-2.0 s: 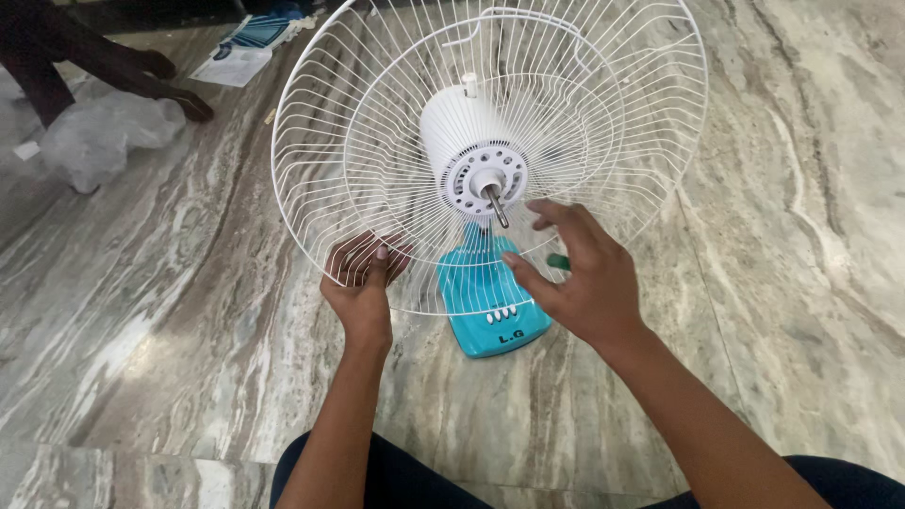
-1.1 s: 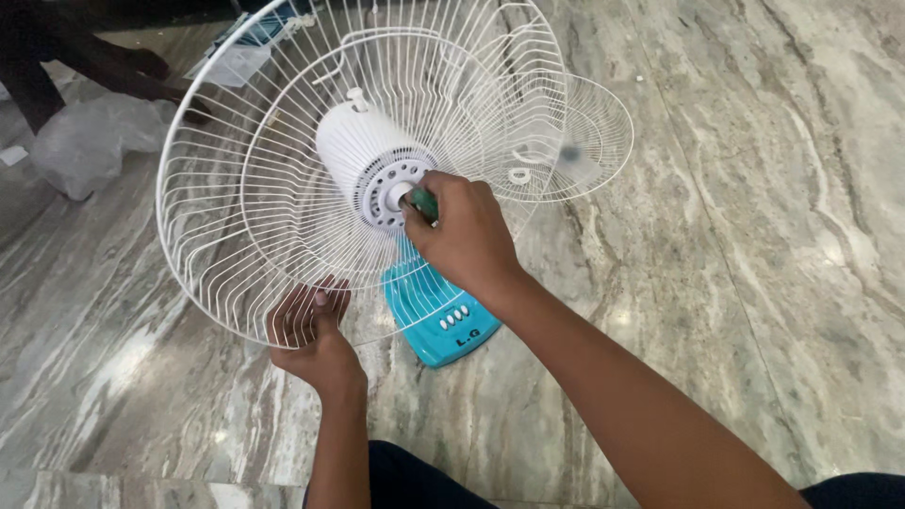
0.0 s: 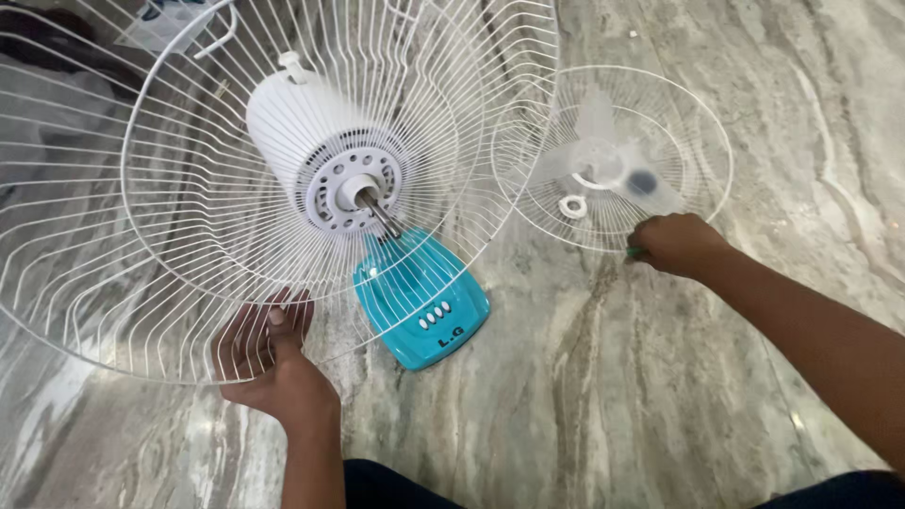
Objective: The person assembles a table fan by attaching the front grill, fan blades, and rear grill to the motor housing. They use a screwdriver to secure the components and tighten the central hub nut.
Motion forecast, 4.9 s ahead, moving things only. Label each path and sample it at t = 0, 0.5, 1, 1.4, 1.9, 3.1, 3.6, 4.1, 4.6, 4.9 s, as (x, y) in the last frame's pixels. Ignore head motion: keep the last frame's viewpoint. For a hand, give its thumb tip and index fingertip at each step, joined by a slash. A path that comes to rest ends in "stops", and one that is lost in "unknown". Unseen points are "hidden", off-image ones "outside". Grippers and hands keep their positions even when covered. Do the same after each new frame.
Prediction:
white wire rear grill: (290, 156) (287, 157) (295, 163) (312, 167) (313, 166) (335, 161) (297, 166) (334, 175) (361, 180) (368, 182)
table fan body with white motor and teal base: (351, 198) (351, 198) (351, 198) (351, 198) (351, 198) (351, 198) (336, 187) (342, 204) stops
green-handled screwdriver: (633, 252) (670, 265) (711, 229) (446, 227) (437, 202) (411, 220) (382, 203) (432, 211) (444, 201) (456, 203)
white plastic hub nut: (573, 206) (661, 267) (679, 214) (412, 207) (404, 184) (392, 184) (368, 172) (397, 186) (410, 182) (416, 185)
white front grill with translucent fan blades: (611, 158) (707, 218) stops
left hand: (275, 310)/(251, 306) (278, 314)/(254, 310) (281, 317)/(254, 313) (295, 329)/(278, 323) (298, 329)/(277, 323) (395, 386)/(341, 316) (259, 132)/(247, 85) (312, 180)/(263, 125) (318, 213)/(234, 157) (146, 286)/(176, 190)
right hand: (634, 262)/(644, 256) (649, 279)/(670, 259) (655, 222)/(687, 204) (389, 241)/(407, 192) (374, 206)/(399, 192) (349, 222)/(372, 153) (336, 210)/(346, 144) (369, 224)/(373, 150) (388, 214)/(395, 151) (389, 218)/(403, 155)

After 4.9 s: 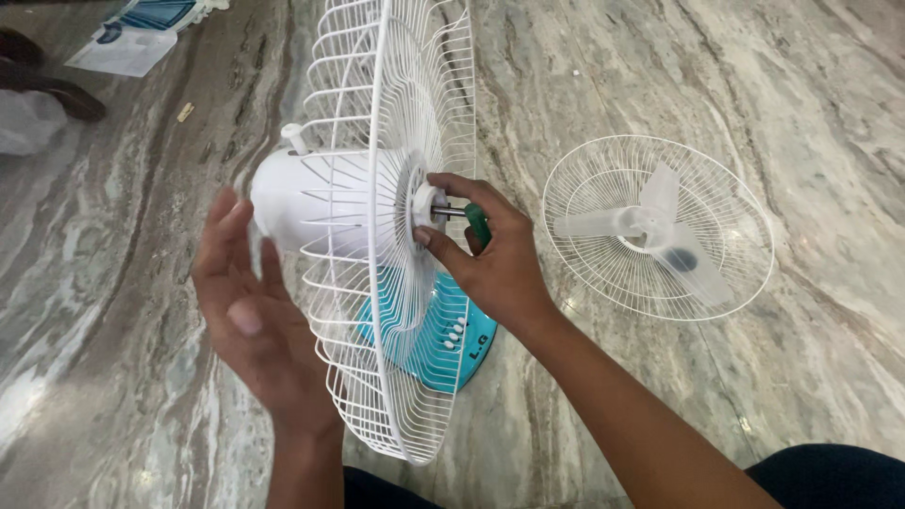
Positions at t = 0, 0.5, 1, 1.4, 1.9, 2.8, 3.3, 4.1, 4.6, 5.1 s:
white wire rear grill: (396, 205) (396, 206) (382, 204) (399, 205) (402, 194) (400, 197) (382, 203) (407, 204) (400, 207) (428, 214)
table fan body with white motor and teal base: (365, 223) (362, 227) (358, 224) (366, 229) (359, 218) (358, 222) (365, 232) (374, 247) (368, 255) (372, 258)
green-handled screwdriver: (478, 225) (461, 215) (476, 216) (482, 207) (477, 214) (474, 216) (462, 209) (471, 210) (472, 222) (462, 207)
left hand: (256, 303)/(231, 212) (452, 407)/(269, 378) (465, 364)/(429, 337) (440, 383)/(433, 360) (435, 377)/(430, 357) (344, 317)/(287, 243) (346, 231)/(362, 150) (352, 301)/(364, 176) (354, 315)/(351, 218) (358, 318)/(355, 196)
right hand: (416, 238)/(429, 182) (415, 239)/(422, 182) (417, 240)/(433, 188) (425, 233)/(436, 183) (417, 230)/(429, 173) (412, 242)/(420, 170) (408, 249)/(413, 182) (417, 217)/(417, 217) (426, 254)/(422, 202) (421, 199)/(425, 238)

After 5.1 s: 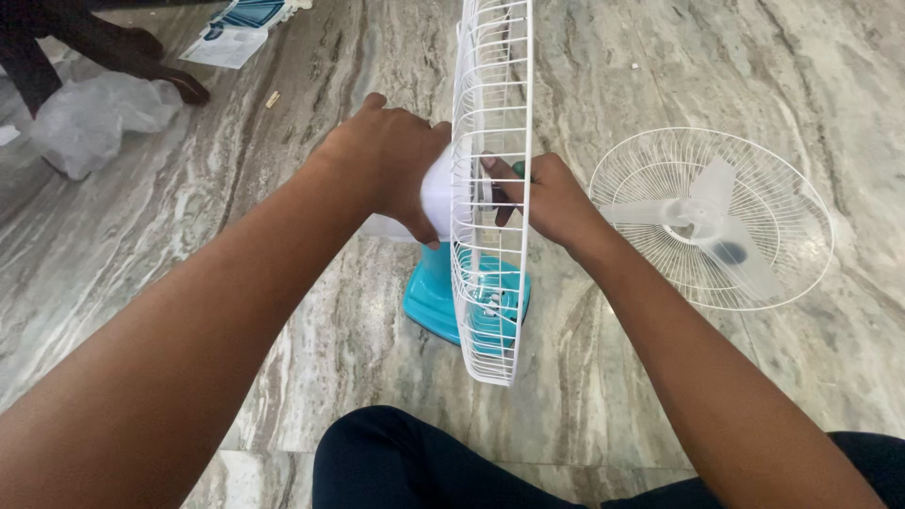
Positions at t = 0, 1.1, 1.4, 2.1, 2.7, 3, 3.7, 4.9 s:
white wire rear grill: (491, 177) (501, 183) (509, 178) (568, 197) (630, 202) (629, 205) (566, 185) (537, 165)
table fan body with white motor and teal base: (441, 212) (446, 217) (450, 210) (488, 226) (534, 229) (535, 229) (524, 215) (501, 188)
green-handled screwdriver: (520, 171) (543, 180) (550, 189) (598, 189) (652, 196) (630, 234) (629, 197) (568, 224)
white plastic hub nut: (485, 184) (493, 189) (495, 185) (542, 209) (592, 210) (588, 215) (565, 214) (529, 195)
left hand: (428, 258)/(430, 158) (434, 254)/(435, 156) (433, 252)/(436, 155) (471, 268)/(481, 175) (519, 270)/(530, 170) (518, 268)/(529, 168) (518, 175)/(564, 145) (405, 89)/(392, 22)
right hand: (486, 162)/(485, 200) (499, 164)/(499, 189) (493, 212)/(497, 165) (550, 177)/(548, 173) (611, 177)/(596, 189) (617, 208)/(587, 235) (588, 177)/(584, 212) (522, 219)/(562, 177)

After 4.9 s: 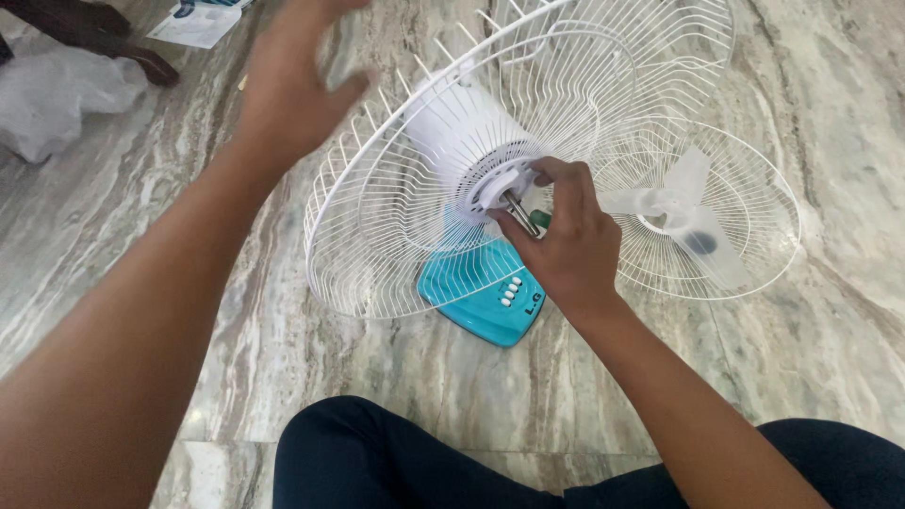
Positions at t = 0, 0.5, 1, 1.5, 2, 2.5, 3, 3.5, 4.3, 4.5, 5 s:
white wire rear grill: (512, 158) (491, 153) stops
table fan body with white motor and teal base: (475, 181) (462, 172) stops
green-handled screwdriver: (540, 221) (519, 214) (536, 199) (537, 242) (538, 178) (537, 182) (554, 171) (532, 173) (540, 175) (556, 167) (524, 185)
white plastic hub nut: (502, 189) (495, 175) (506, 173) (498, 171) stops
left hand: (376, 71)/outside (389, 212)/(303, 156) (346, 225)/(334, 202) (347, 224)/(337, 205) stops
right hand: (495, 213)/(536, 173) (487, 205)/(512, 155) (491, 190)/(519, 205) (507, 160)/(508, 189) (490, 160)/(516, 167) (491, 169)/(519, 162) (520, 155)/(512, 181) (484, 167)/(511, 159) (484, 162)/(512, 161) (497, 153)/(512, 164) (479, 183)/(515, 160)

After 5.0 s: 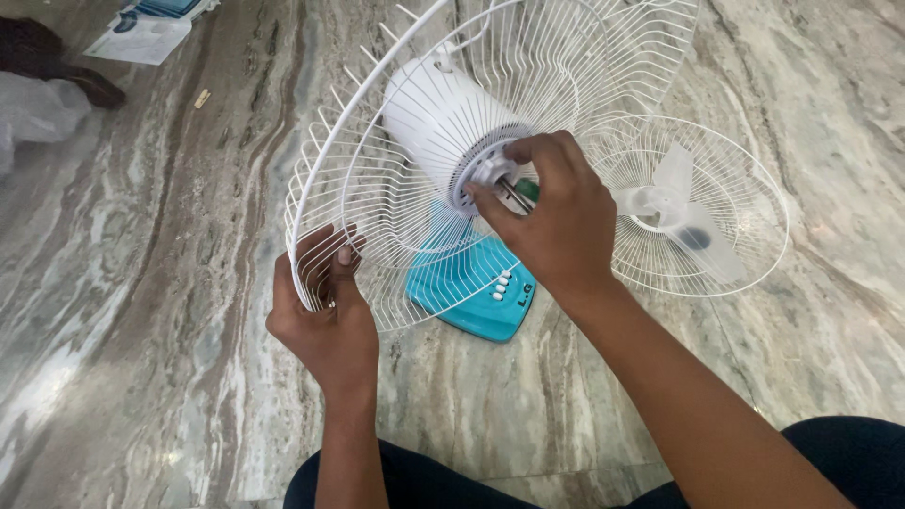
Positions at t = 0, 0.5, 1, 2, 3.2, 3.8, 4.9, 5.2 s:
green-handled screwdriver: (527, 189) (567, 176) (535, 183) (514, 191) (553, 162) (517, 180) (489, 199) (496, 193)
left hand: (341, 247)/(327, 230) (342, 247)/(328, 229) (343, 246)/(329, 230) (345, 242)/(332, 226) (340, 242)/(327, 225) (339, 248)/(325, 231) (348, 254)/(358, 247) (343, 253)/(356, 247)
right hand: (479, 191)/(516, 164) (520, 159)/(519, 179) (481, 182)/(518, 171) (478, 179)/(507, 165) (515, 150)/(515, 179) (486, 159)/(511, 169) (470, 183)/(513, 174) (473, 175)/(516, 170)

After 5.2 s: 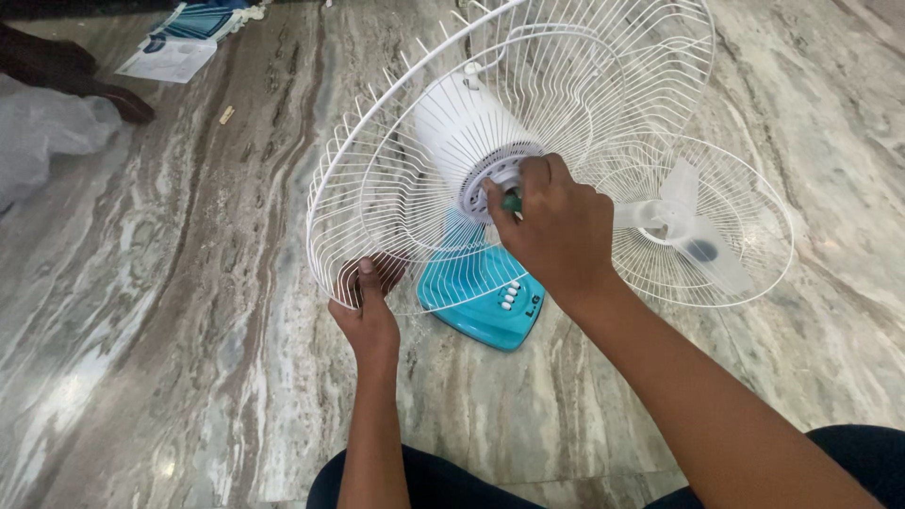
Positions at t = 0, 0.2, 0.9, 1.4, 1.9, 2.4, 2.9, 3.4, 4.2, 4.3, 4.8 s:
white wire rear grill: (505, 153) (505, 154) (509, 155) (505, 155) (500, 157) (508, 157) (503, 161) (497, 157) (479, 154) (472, 152) (465, 148)
table fan body with white motor and teal base: (479, 187) (478, 188) (481, 189) (478, 187) (475, 185) (480, 187) (477, 192) (476, 191) (472, 190) (466, 191) (459, 182)
green-handled screwdriver: (512, 204) (519, 205) (535, 203) (526, 212) (519, 200) (524, 205) (522, 205) (532, 198) (516, 208) (509, 202) (512, 191)
white plastic hub nut: (506, 182) (506, 182) (510, 185) (507, 183) (506, 182) (512, 183) (510, 185) (510, 186) (490, 192) (493, 189) (480, 182)
left hand: (364, 261)/(375, 256) (364, 261)/(374, 257) (365, 259)/(377, 256) (364, 262)/(375, 257) (361, 262)/(375, 259) (361, 260)/(377, 260) (359, 262)/(374, 260) (360, 269)/(376, 266) (407, 287)/(409, 280) (408, 287)/(409, 277) (405, 284)/(408, 271)
right hand: (491, 187)/(530, 183) (494, 188)/(527, 183) (498, 183)/(528, 190) (491, 186)/(525, 197) (487, 184)/(529, 175) (494, 183)/(531, 187) (498, 181)/(524, 192) (506, 172)/(518, 201) (497, 179)/(514, 198) (480, 181)/(511, 194) (489, 170)/(497, 191)

